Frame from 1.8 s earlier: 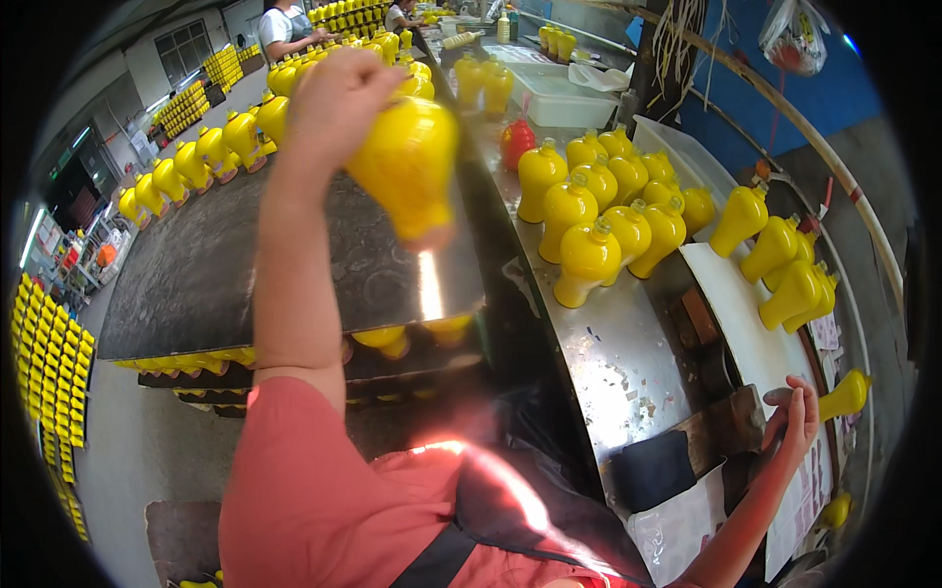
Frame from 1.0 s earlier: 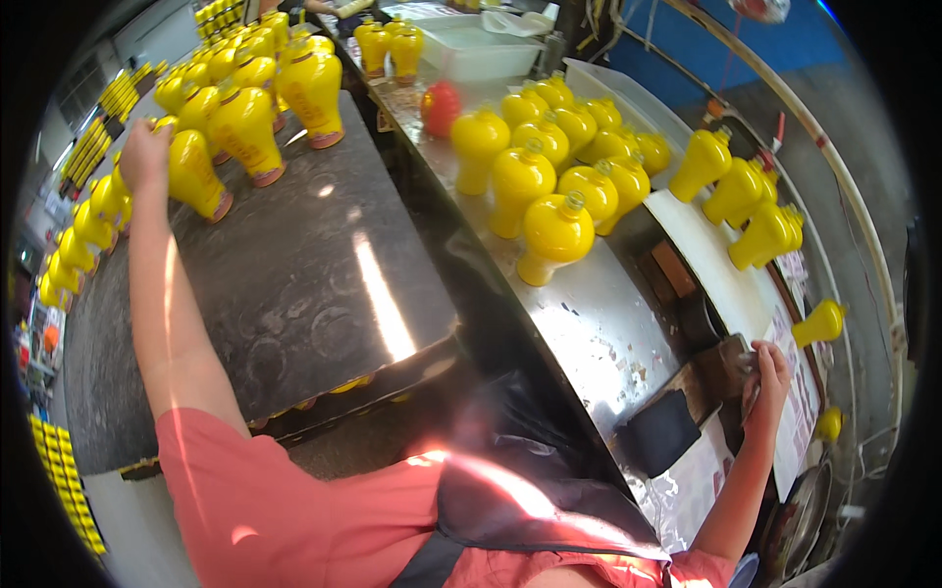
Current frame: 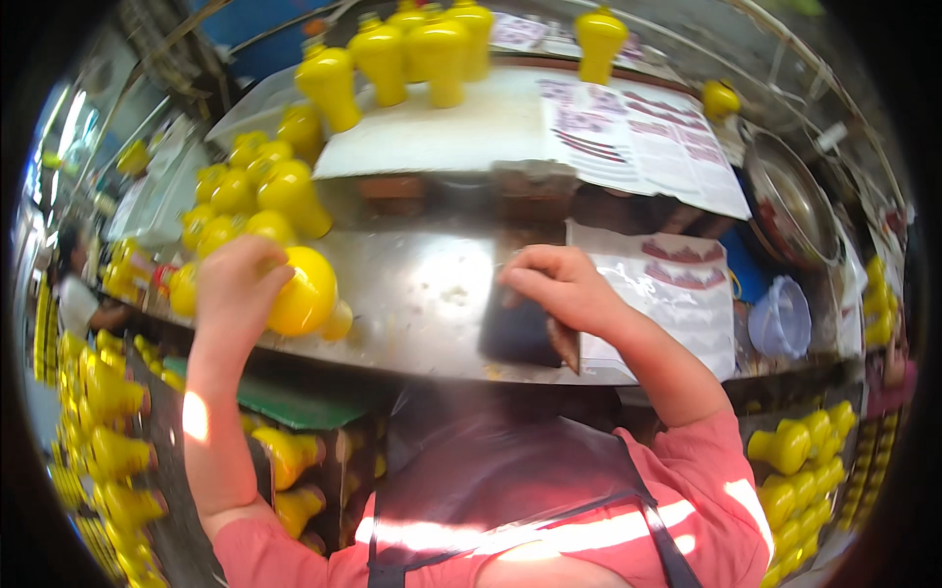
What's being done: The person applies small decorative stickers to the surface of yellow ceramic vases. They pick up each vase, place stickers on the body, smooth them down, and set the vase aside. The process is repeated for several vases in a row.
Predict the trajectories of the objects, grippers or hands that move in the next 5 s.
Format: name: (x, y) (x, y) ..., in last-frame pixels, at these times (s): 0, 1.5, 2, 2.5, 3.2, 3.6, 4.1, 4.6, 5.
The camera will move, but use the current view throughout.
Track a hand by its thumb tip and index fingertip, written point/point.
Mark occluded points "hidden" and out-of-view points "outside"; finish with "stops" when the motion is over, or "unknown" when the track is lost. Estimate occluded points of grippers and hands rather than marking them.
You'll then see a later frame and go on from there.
yellow ceramic vase: (306, 295) (534, 240) (527, 238) (521, 237) (530, 235) stops
red and purple patterned decal strip: (684, 278) (684, 278) (684, 278) (689, 282) (677, 335) (655, 339) (593, 307) (515, 299) (525, 304)
flat brown scraper: (565, 344) (546, 355) (553, 370) (653, 347) (648, 384) (642, 412) (624, 379) (625, 357) (621, 350)
left hand: (280, 270)/(274, 262) (534, 266)/(505, 217) (515, 252)/(506, 227) (516, 274)/(484, 232) (525, 297)/(490, 249) (594, 343)/(601, 312) (572, 312)/(577, 294) (487, 293)/(477, 278) (494, 299)/(474, 275)
right hand: (513, 280)/(510, 291) (549, 301)/(574, 247) (551, 304)/(568, 268) (669, 302)/(671, 296) (634, 394)/(648, 368) (646, 353)/(634, 354) (589, 331)/(581, 303) (578, 318)/(582, 323) (581, 309)/(586, 319)

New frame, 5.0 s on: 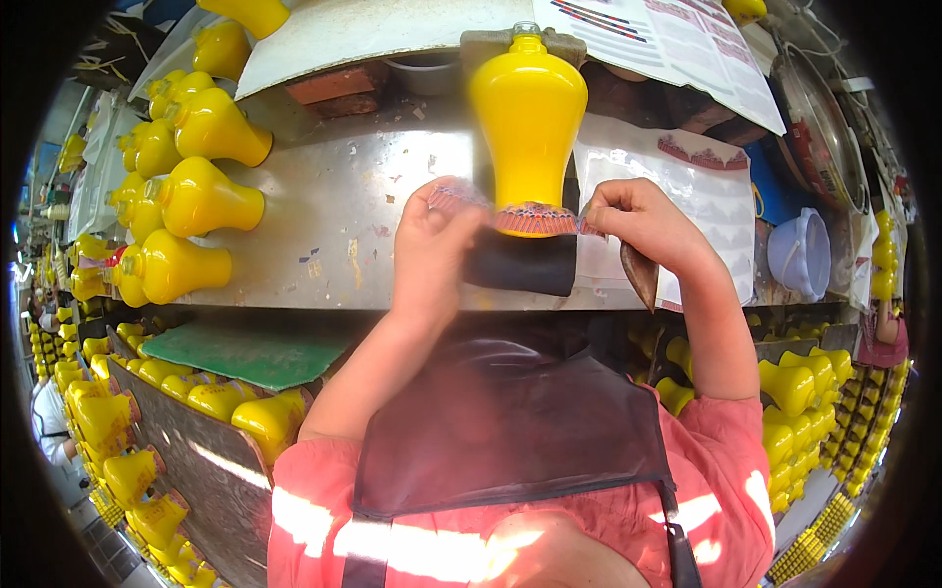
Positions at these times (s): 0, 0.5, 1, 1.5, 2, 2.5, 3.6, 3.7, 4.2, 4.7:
flat brown scraper: (640, 275) (582, 269) (583, 284) (575, 283) (594, 278) (577, 285) (577, 283) (577, 283) (578, 279) (592, 274)
left hand: (479, 211)/(450, 180) (517, 218)/(479, 147) (512, 213)/(479, 158) (514, 216)/(479, 159) (489, 195)/(479, 152) (513, 206)/(485, 150) (508, 211)/(487, 156) (509, 211)/(487, 156) (509, 203)/(486, 150) (517, 200)/(489, 144)
right hand: (591, 221)/(597, 231) (553, 185)/(589, 107) (557, 205)/(578, 144) (549, 220)/(575, 149) (576, 197)/(580, 142) (551, 210)/(576, 143) (549, 209)/(572, 148) (549, 210)/(571, 150) (553, 206)/(575, 143) (564, 192)/(575, 154)

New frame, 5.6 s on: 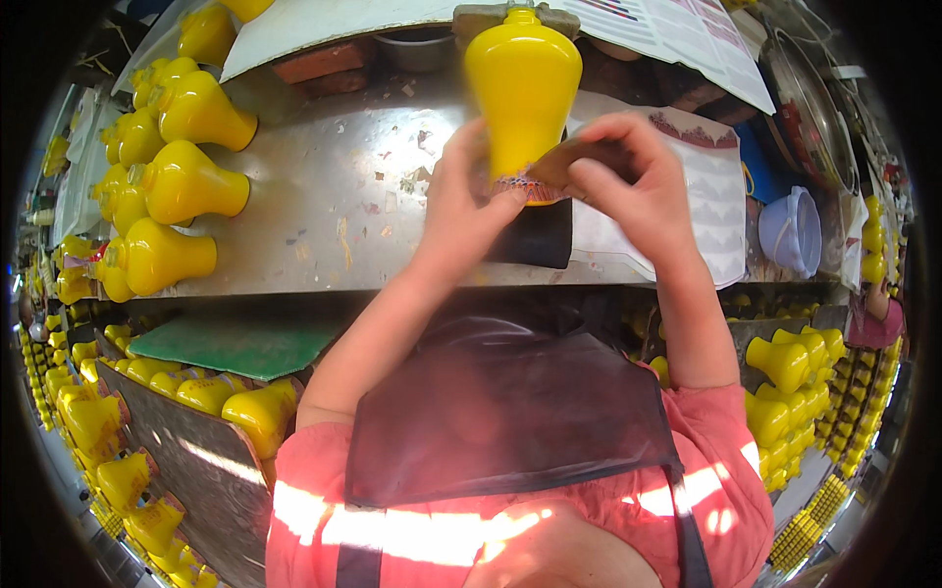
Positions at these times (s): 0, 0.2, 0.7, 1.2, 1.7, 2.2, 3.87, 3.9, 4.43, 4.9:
flat brown scraper: (574, 162) (558, 138) (578, 172) (536, 181) (539, 309) (572, 287) (570, 243) (569, 242) (589, 242) (581, 250)
left hand: (520, 192)/(483, 125) (519, 192)/(482, 125) (521, 190)/(482, 122) (514, 234)/(492, 171) (520, 234)/(491, 168) (515, 234)/(492, 168) (528, 185)/(528, 113) (528, 185)/(526, 110) (534, 203)/(496, 110) (525, 182)/(476, 107)
right hand: (578, 161)/(577, 141) (557, 159)/(554, 136) (580, 176)/(590, 146) (558, 179)/(556, 145) (544, 243)/(557, 178) (561, 227)/(584, 156) (533, 190)/(573, 106) (537, 184)/(575, 102) (554, 182)/(569, 131) (548, 185)/(564, 177)

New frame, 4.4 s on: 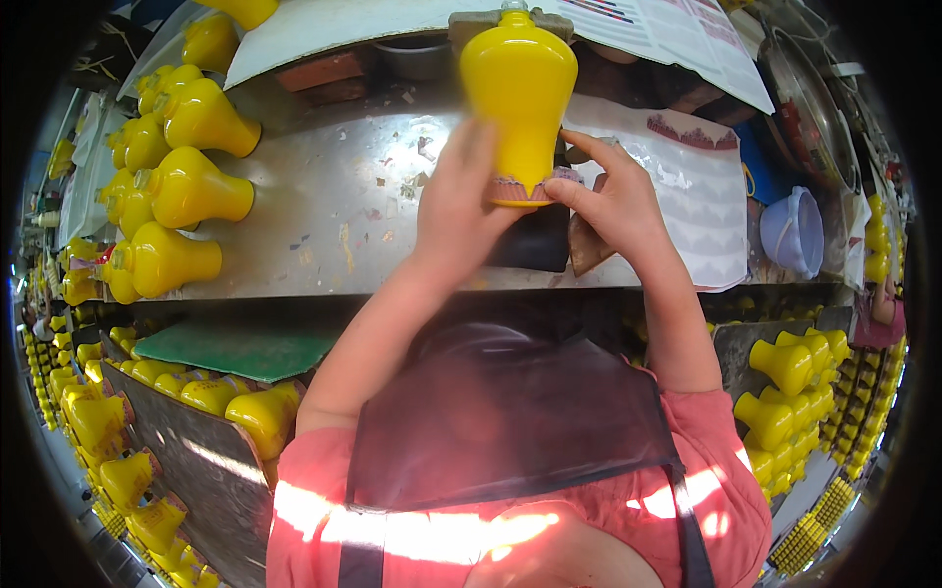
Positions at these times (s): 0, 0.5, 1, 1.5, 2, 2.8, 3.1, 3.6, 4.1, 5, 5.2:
red and purple patterned decal strip: (520, 190) (532, 191) (535, 192) (528, 190) (525, 193) (537, 193) (541, 194) (540, 191) (523, 192) (522, 192) (533, 194)
flat brown scraper: (587, 245) (580, 254) (580, 252) (578, 257) (570, 244) (568, 258) (563, 256) (566, 257) (576, 248) (585, 252) (603, 250)
left hand: (532, 207)/(493, 116) (523, 187)/(474, 113) (528, 194)/(476, 111) (532, 204)/(487, 122) (523, 188)/(480, 122) (522, 183)/(530, 155) (533, 186)/(538, 171) (520, 180)/(523, 147) (516, 186)/(505, 142) stops
right hand: (552, 186)/(567, 135) (546, 189)/(562, 181) (545, 191)/(559, 184) (557, 184)/(564, 191) (546, 166)/(564, 145) (553, 189)/(560, 186) (555, 193)/(559, 186) (554, 185)/(558, 177) (545, 186)/(549, 174) (551, 191)/(558, 179) (561, 191)/(570, 182)

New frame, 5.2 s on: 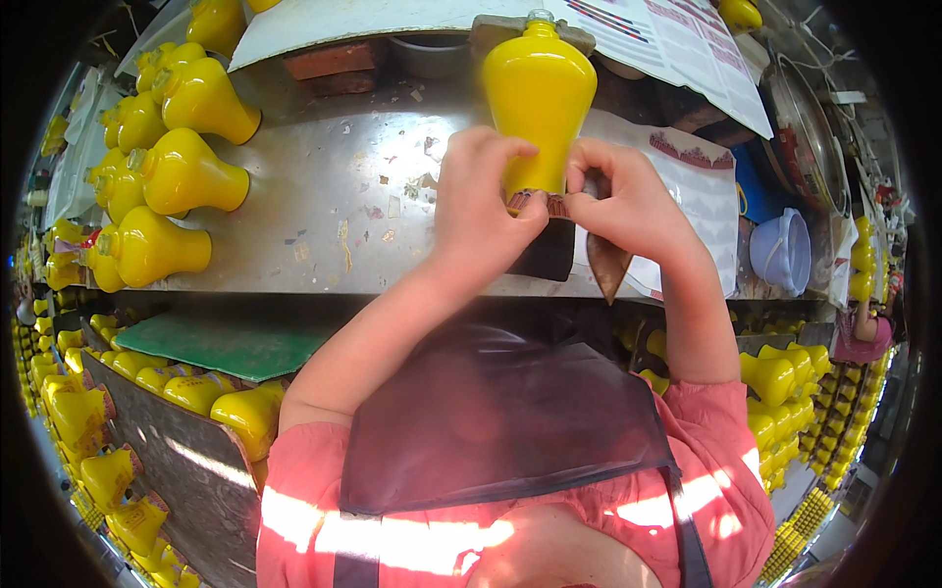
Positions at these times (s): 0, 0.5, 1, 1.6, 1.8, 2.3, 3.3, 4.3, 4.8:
red and purple patterned decal strip: (542, 203) (537, 202) (536, 201) (537, 200) (543, 198) (532, 200) stops
flat brown scraper: (608, 262) (598, 261) (599, 258) (585, 254) (583, 238) (573, 253) (565, 272) stops
left hand: (528, 191)/(522, 149) (531, 197)/(522, 151) (532, 191)/(522, 150) (528, 197)/(520, 153) (525, 197)/(518, 153) (522, 196)/(508, 144) (527, 210)/(520, 131) (497, 180)/(483, 115) (496, 176)/(482, 115)
right hand: (571, 201)/(579, 193) (561, 200)/(564, 188) (563, 188)/(570, 178) (570, 178)/(577, 160) (565, 171)/(573, 155) (556, 177)/(565, 160) (554, 195)/(550, 161) (543, 185)/(546, 150) (550, 181)/(548, 148)

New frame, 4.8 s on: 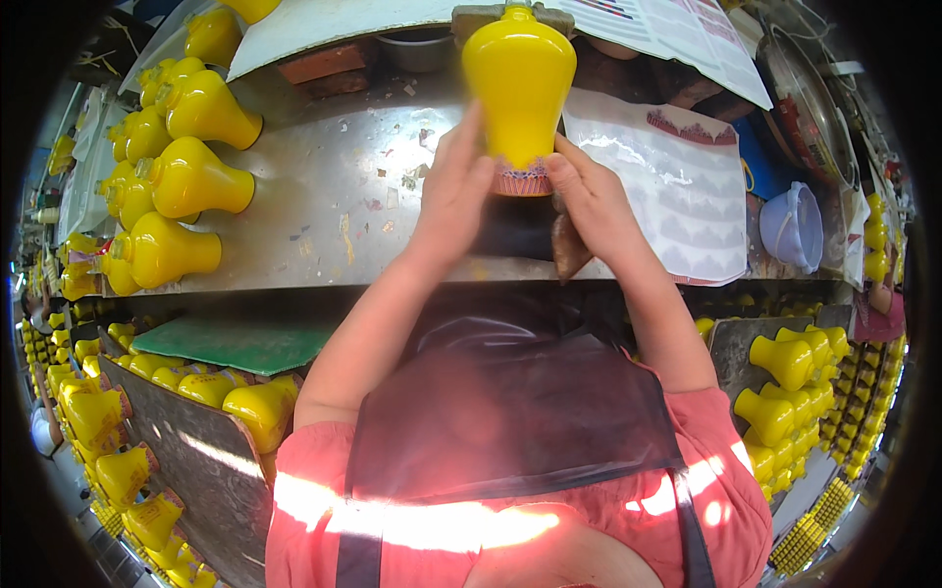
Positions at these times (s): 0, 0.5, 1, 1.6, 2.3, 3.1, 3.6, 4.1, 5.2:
flat brown scraper: (568, 247) (576, 253) (584, 249) (575, 257) (574, 254) (575, 252) (565, 171) hidden (562, 210)
left hand: (490, 161)/(471, 103) (505, 169)/(479, 103) (506, 170)/(483, 110) (516, 186)/(484, 116) (515, 184)/(483, 114) (519, 184)/(483, 108) (529, 194)/(485, 112) (528, 197)/(486, 118) (522, 192)/(479, 114)
right hand: (542, 162)/(540, 131) (538, 171)/(542, 133) (550, 167)/(542, 139) (542, 169)/(539, 138) (540, 169)/(538, 143) (542, 169)/(539, 142) (575, 158)/(570, 127) (523, 179)/(493, 151) (569, 183)/(577, 160)

